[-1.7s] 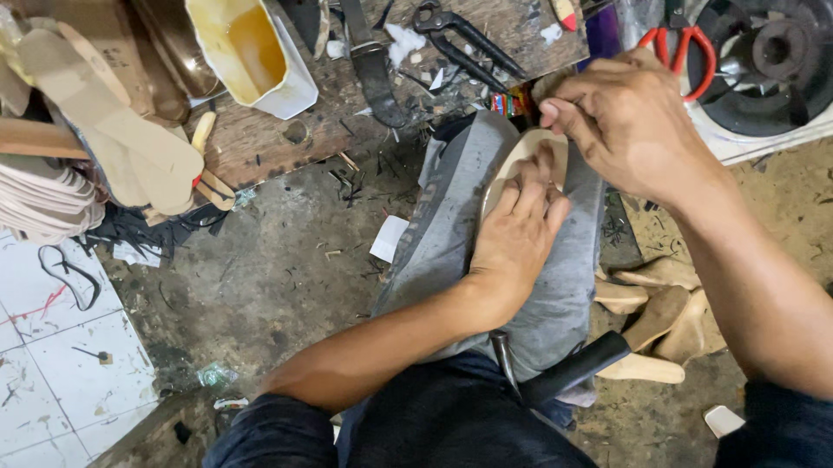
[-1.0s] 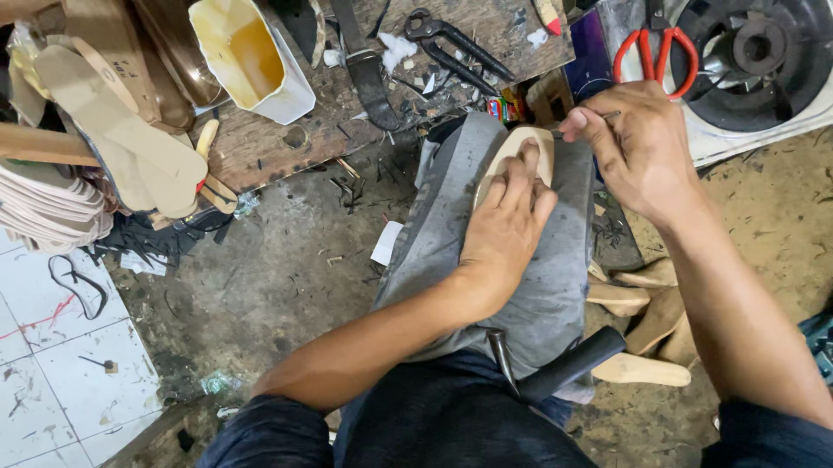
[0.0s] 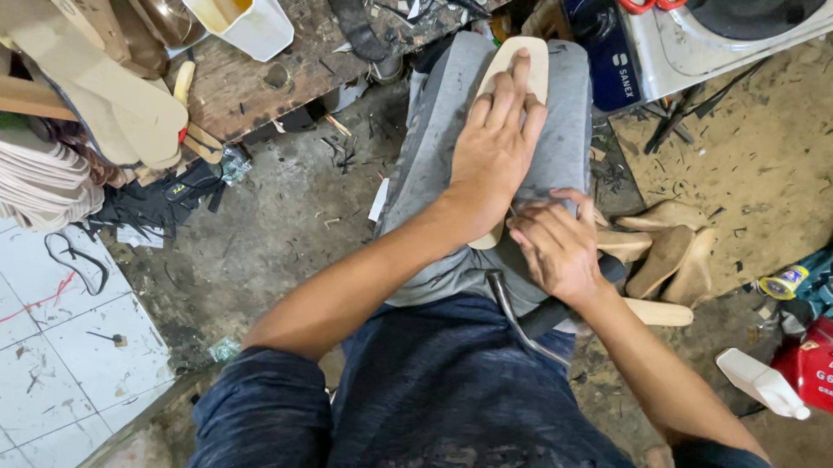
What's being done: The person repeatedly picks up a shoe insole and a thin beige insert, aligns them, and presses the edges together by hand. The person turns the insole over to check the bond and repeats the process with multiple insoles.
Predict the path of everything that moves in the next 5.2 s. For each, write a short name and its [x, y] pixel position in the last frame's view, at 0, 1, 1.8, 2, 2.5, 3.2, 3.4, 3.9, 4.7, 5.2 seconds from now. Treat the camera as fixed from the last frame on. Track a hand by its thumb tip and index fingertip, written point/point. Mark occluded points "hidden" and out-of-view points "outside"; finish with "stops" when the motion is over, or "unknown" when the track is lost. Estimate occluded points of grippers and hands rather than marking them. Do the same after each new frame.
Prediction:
beige insole: [510, 110] [503, 129] [496, 136] [486, 133] [557, 167] stops
bronze shoe on a last: hidden hidden hidden [459, 196] [492, 128] [404, 54] [407, 54] [411, 51] outside outside
left hand: [515, 131]/[523, 93] [510, 121]/[526, 82] [502, 133]/[523, 73] [491, 74]/[485, 36] [472, 71]/[477, 35] outside outside outside outside outside
right hand: [513, 228]/[513, 221] [466, 273]/[476, 265] [476, 224]/[475, 220] [489, 186]/[517, 148] [535, 219]/[579, 162] [519, 185]/[516, 174] [508, 187]/[503, 176] [438, 182]/[489, 96] [513, 138]/[521, 89] [567, 146]/[593, 103]

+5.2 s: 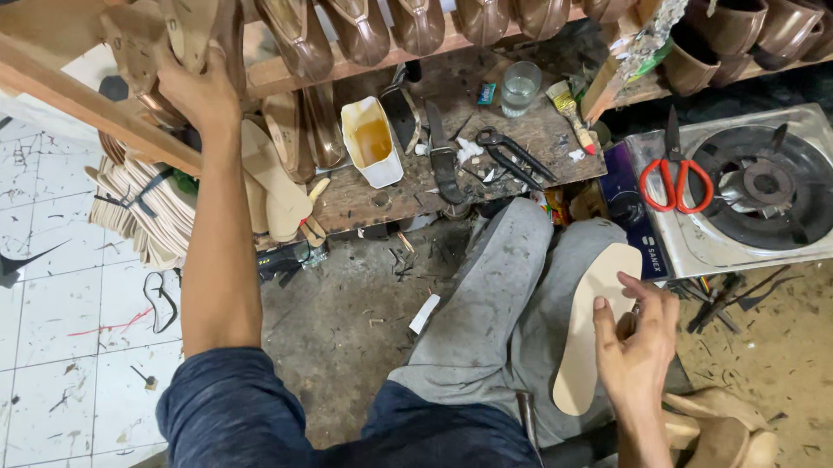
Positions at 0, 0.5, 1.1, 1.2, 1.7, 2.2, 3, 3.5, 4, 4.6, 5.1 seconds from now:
beige insole: [592, 325] [601, 319] [594, 310] [595, 311] [579, 295] [564, 234] [564, 234] [564, 234] hidden hidden hidden
bronze shoe on a last: [198, 32] [228, 72] stops
stack of beige insoles: [271, 179] [271, 179] [253, 176] [252, 176] [290, 210] [492, 211] [536, 245] [531, 229] [577, 305] [464, 132] [457, 128]
beige insole: hidden hidden hidden hidden hidden [571, 281] [681, 358] [540, 280] [641, 322] [609, 317] [594, 318]
left hand: [208, 35]/[156, 11] [326, 202]/[296, 181] [269, 185]/[244, 182] [263, 191]/[241, 179] [308, 261]/[307, 245] [467, 264]/[489, 244] [516, 273]/[535, 263] [516, 274]/[527, 256] [565, 323]/[562, 304] [451, 150]/[424, 110] [280, 6]/outside
right hand: [601, 305]/[624, 277] [571, 338]/[630, 295] [564, 330]/[622, 290] [565, 329]/[622, 289] [566, 307]/[593, 277] [574, 292]/[571, 282] [648, 319]/[661, 314] [558, 305]/[577, 279] [670, 325]/[652, 325] [642, 318]/[626, 321] [620, 312]/[613, 312]

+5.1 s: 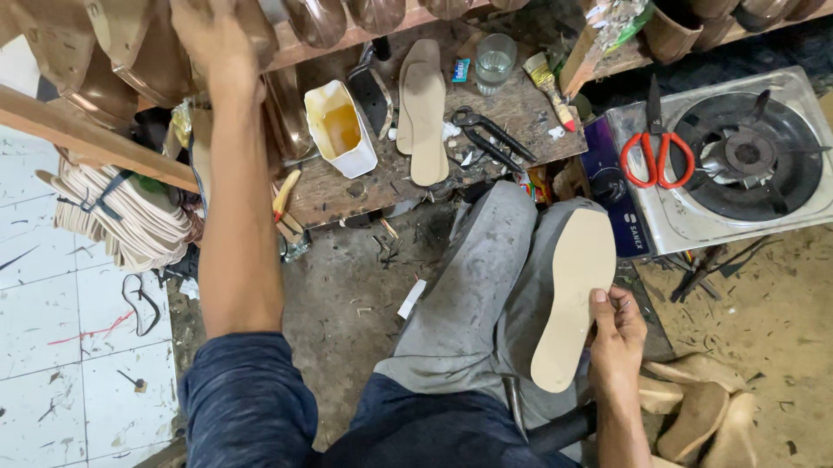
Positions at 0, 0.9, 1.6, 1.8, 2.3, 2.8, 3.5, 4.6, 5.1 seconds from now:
beige insole: [575, 299] [661, 298] [512, 263] [502, 260] [496, 259] [491, 257] [449, 208] [432, 202] [434, 201]
bronze shoe on a last: [245, 32] [528, 281] [482, 220] [476, 225] [469, 228] [467, 228] [440, 216] [427, 214] [428, 214]
left hand: outside [582, 308]/[584, 264] [494, 207]/[493, 156] [501, 208]/[495, 162] [491, 208]/[487, 165] [484, 206]/[482, 168] [419, 146]/[413, 125] [393, 144]/[388, 128] [391, 144]/[387, 128]
right hand: [601, 293]/[594, 293] [687, 317]/[684, 315] [539, 276]/[531, 279] [528, 274]/[522, 277] [523, 274]/[518, 276] [517, 271]/[514, 273] [463, 292]/[489, 257] [469, 292]/[514, 256] [467, 293]/[486, 273]

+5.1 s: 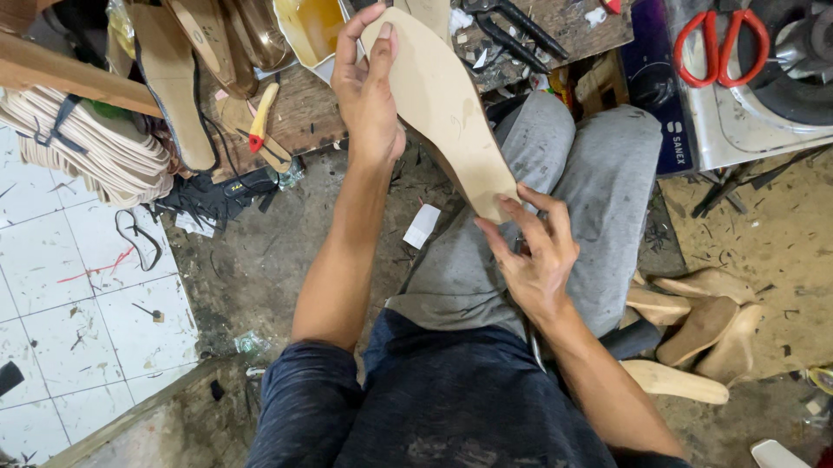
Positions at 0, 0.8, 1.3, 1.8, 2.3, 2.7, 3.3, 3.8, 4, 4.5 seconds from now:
beige insole: [442, 110] [444, 106] [557, 194] [556, 197] [554, 189] [563, 179] [577, 175] [574, 175] [541, 215] [546, 179]
bronze shoe on a last: [436, 127] [437, 123] [531, 209] [537, 202] [539, 193] [532, 196] [546, 175] [544, 174] [524, 223] [529, 194]
thin metal marking tool: hidden hidden [544, 263] [541, 253] [538, 254] [641, 176] hidden hidden hidden hidden
left hand: [386, 34]/[380, 12] [391, 31]/[382, 3] [567, 132]/[580, 98] [581, 138]/[588, 108] [547, 213]/[582, 161] [599, 227]/[617, 185] [601, 276]/[602, 262] [601, 273]/[602, 264] [598, 254]/[595, 240] [581, 221]/[611, 178]
right hand: [482, 221]/[506, 197] [481, 218]/[497, 197] [528, 277]/[570, 210] [517, 270]/[573, 187] [517, 262]/[568, 196] [620, 193]/[604, 191] [526, 222]/[522, 216] [528, 204]/[539, 192] [548, 209]/[538, 188] [545, 139]/[553, 133]

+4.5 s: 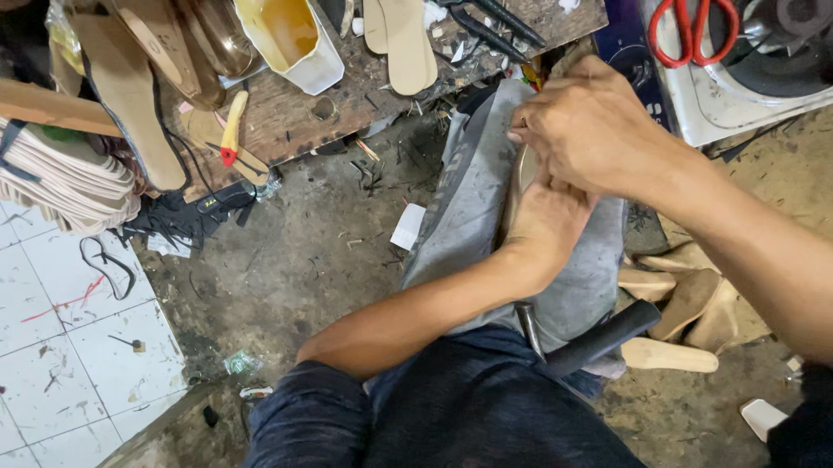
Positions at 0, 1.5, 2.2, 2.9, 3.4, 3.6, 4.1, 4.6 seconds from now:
beige insole: [528, 172] [549, 152] [549, 156] [547, 158] [542, 176] [543, 180] [542, 185] [537, 188]
bronze shoe on a last: [513, 189] [525, 151] [525, 146] [524, 146] hidden hidden hidden [519, 139]
thin metal marking tool: hidden [601, 98] [613, 85] [612, 113] [597, 184] [562, 241] [544, 273] [526, 297]
left hand: [567, 211]/[593, 166] [565, 198]/[577, 166] [560, 192]/[573, 162] [560, 193]/[573, 164] [556, 192]/[569, 164] [555, 192]/[569, 161] [529, 194]/[570, 155] [538, 185]/[563, 153]
right hand: [527, 134]/[534, 127] [612, 85]/[604, 96] [617, 78]/[610, 90] [625, 105]/[616, 116] [607, 198]/[603, 199] [569, 254]/[567, 251] [547, 303]/[542, 290] [528, 325]/[521, 311]

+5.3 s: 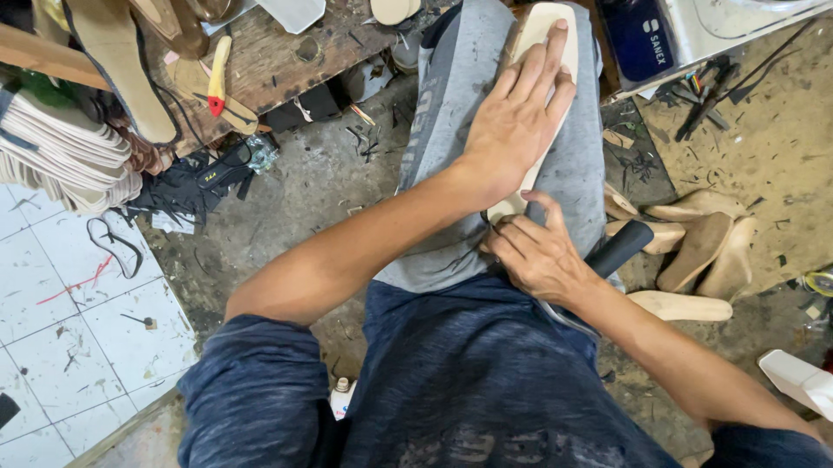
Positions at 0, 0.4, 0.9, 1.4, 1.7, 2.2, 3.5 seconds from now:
beige insole: [534, 107] [533, 99] [531, 103] [525, 115] [515, 114] [543, 99] [588, 134]
bronze shoe on a last: [510, 58] [506, 59] [507, 100] [496, 161] [496, 132] [503, 126] outside
left hand: [535, 109]/[556, 67] [538, 110]/[560, 61] [556, 210]/[566, 184] [543, 199]/[561, 176] [511, 163]/[553, 93] [501, 39]/[508, 16] outside
right hand: [491, 247]/[489, 239] [513, 218]/[512, 212] [491, 156]/[482, 144] [508, 148]/[492, 126] [503, 31]/[501, 19] [516, 147]/[588, 49] [484, 139]/[551, 47]

